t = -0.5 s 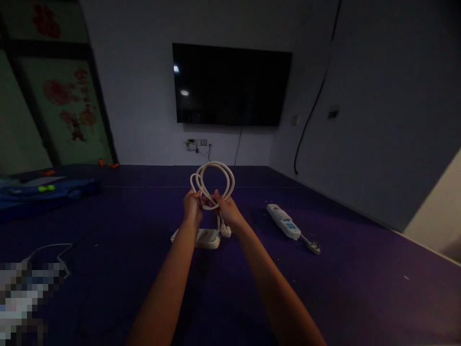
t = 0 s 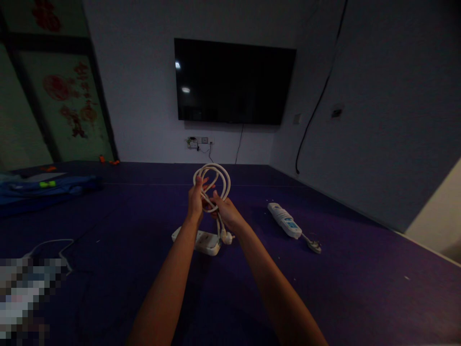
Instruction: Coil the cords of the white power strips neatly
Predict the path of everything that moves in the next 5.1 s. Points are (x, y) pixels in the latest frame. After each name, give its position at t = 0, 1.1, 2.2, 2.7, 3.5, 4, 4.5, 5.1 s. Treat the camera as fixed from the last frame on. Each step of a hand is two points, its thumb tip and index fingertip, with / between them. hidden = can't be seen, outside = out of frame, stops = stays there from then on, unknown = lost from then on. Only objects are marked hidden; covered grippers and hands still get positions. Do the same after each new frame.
off-white power strip with cream cord: (200, 240) (200, 243) (200, 242) (200, 241) (197, 246) (197, 246) (191, 246) (192, 248)
right hand: (212, 191)/(208, 207) (216, 190)/(210, 205) (210, 200)/(210, 203) (204, 207)/(201, 206) (212, 195)/(192, 213) (222, 192)/(202, 208) (210, 198)/(199, 220) (203, 204)/(203, 221)

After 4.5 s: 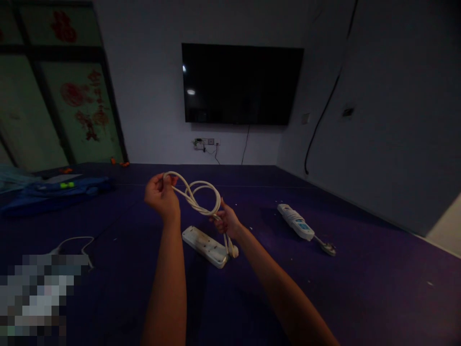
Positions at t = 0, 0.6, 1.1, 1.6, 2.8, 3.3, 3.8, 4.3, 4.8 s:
off-white power strip with cream cord: (205, 246) (207, 248) (206, 249) (202, 250) (154, 192) (135, 211) (136, 212) (137, 215) (133, 217)
left hand: (166, 176)/(163, 176) (166, 183)/(160, 179) (154, 207)/(154, 205) (163, 207)/(160, 201) (160, 199)/(145, 199) (140, 214)/(127, 217) unknown
right hand: (221, 199)/(211, 220) (215, 205)/(215, 221) (206, 236)/(205, 232) (207, 267)/(199, 229) (213, 233)/(216, 214) (210, 240)/(209, 226) (210, 241)/(208, 230) (211, 238)/(210, 229) (258, 212)/(252, 211)

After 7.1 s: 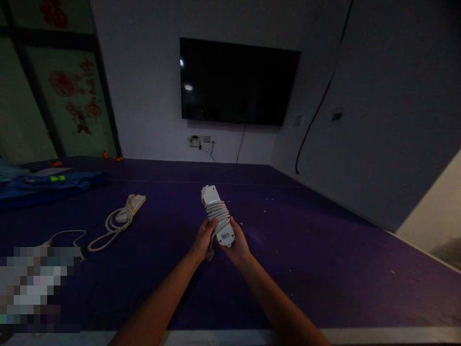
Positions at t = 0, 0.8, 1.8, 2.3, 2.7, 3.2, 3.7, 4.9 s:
white power strip with blue sockets: (218, 215) (207, 213) (207, 222) (217, 224) (215, 225) (214, 227) (214, 227) (206, 225)
right hand: (230, 219)/(223, 221) (220, 225)/(215, 227) (246, 217)/(240, 216) (269, 213)/(265, 210) (267, 212)/(266, 208) (272, 211)/(272, 208) (282, 211)/(282, 208) (251, 217)/(248, 211)

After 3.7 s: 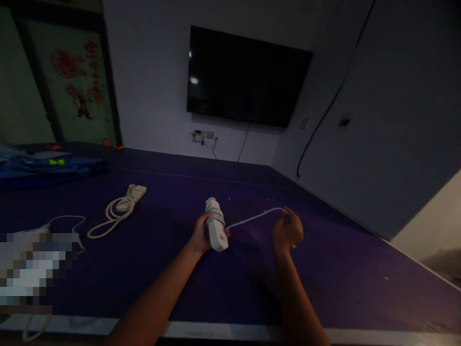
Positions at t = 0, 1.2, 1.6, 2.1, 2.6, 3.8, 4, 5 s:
white power strip with blue sockets: (215, 223) (207, 220) (210, 221) (214, 227) (214, 223) (211, 223) (209, 221) (201, 223)
left hand: (211, 212)/(221, 219) (206, 214)/(215, 212) (209, 215)/(220, 216) (214, 214)/(219, 218) (212, 215)/(218, 209) (206, 210)/(217, 214) (207, 211)/(215, 215) (193, 206)/(211, 214)
right hand: (285, 212)/(285, 209) (252, 215)/(250, 209) (224, 226)/(219, 220) (230, 222)/(230, 223) (251, 212)/(252, 218) (226, 225)/(224, 226) (236, 217)/(234, 217) (247, 219)/(244, 216)

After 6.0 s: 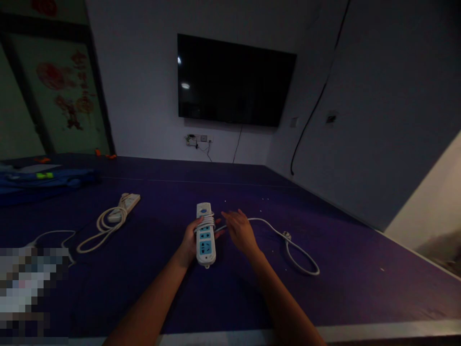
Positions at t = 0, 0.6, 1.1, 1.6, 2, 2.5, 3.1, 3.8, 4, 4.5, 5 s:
white power strip with blue sockets: (205, 233) (209, 228) (209, 224) (207, 224) (208, 225) (215, 228) (198, 219) (209, 224) (215, 223) (211, 229) (210, 229)
left hand: (204, 219)/(211, 216) (206, 216)/(215, 221) (210, 226)/(216, 219) (210, 227)/(215, 217) (205, 219)/(214, 224) (208, 222)/(217, 224) (197, 219)/(210, 209) (202, 217)/(215, 217) (206, 218)/(217, 219) (211, 223)/(221, 227) (211, 229)/(223, 221)
right hand: (229, 223)/(221, 215) (225, 223)/(222, 222) (249, 212)/(248, 211) (221, 231)/(214, 222) (225, 223)/(221, 222) (244, 215)/(242, 212) (245, 218)/(241, 214) (228, 222)/(222, 220) (234, 219)/(229, 216) (238, 219)/(233, 215) (251, 220)/(245, 210)

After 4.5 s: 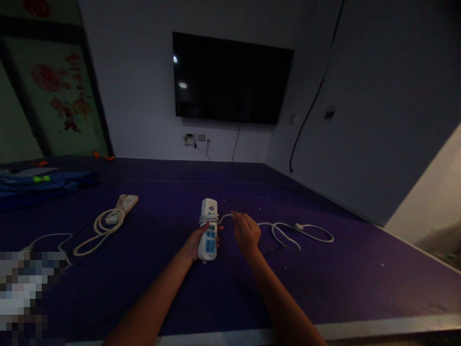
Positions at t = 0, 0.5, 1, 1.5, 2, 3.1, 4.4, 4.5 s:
white power strip with blue sockets: (209, 229) (208, 228) (208, 226) (211, 228) (200, 219) (213, 224) (207, 224) (209, 229)
left hand: (209, 223)/(219, 227) (209, 229)/(221, 220) (203, 221)/(215, 218) (208, 222)/(216, 223) (198, 215)/(205, 215) (217, 226)/(211, 218) (201, 220)/(215, 220) (206, 223)/(217, 222)
right hand: (236, 218)/(231, 214) (249, 218)/(243, 209) (227, 226)/(220, 224) (243, 217)/(238, 213) (245, 218)/(238, 211) (235, 215)/(232, 213) (230, 217)/(227, 217) (236, 215)/(233, 214)

